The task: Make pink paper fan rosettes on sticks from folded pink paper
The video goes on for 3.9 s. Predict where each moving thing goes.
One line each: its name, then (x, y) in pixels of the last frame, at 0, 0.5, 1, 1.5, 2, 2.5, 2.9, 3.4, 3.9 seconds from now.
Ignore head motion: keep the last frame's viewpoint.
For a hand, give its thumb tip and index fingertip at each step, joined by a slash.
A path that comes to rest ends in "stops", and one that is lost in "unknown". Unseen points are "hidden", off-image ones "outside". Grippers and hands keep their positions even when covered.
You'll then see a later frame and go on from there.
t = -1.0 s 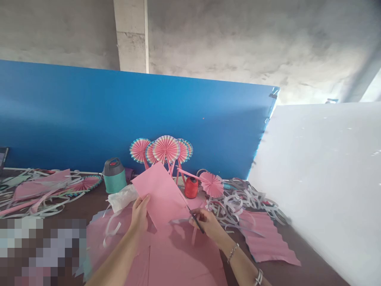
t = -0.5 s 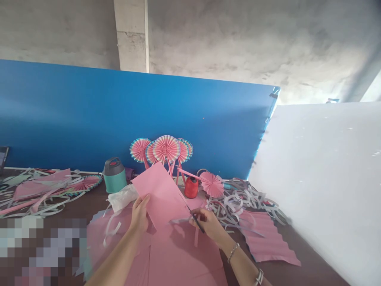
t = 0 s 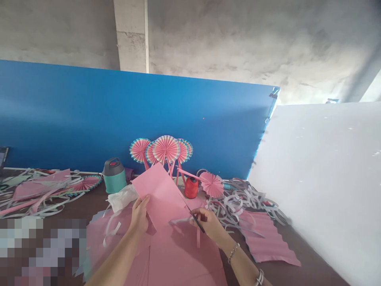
pink paper sheet: (161, 195) (161, 196) (163, 197) (166, 198) (167, 198) (167, 199) (167, 199) (167, 197) (171, 200)
left hand: (151, 196)/(150, 194) (151, 196)/(151, 193) (155, 197)/(154, 192) (159, 198)/(159, 192) (160, 198)/(159, 192) (160, 199)/(159, 192) (160, 199)/(160, 193) (164, 200)/(163, 197) (165, 203)/(165, 198)

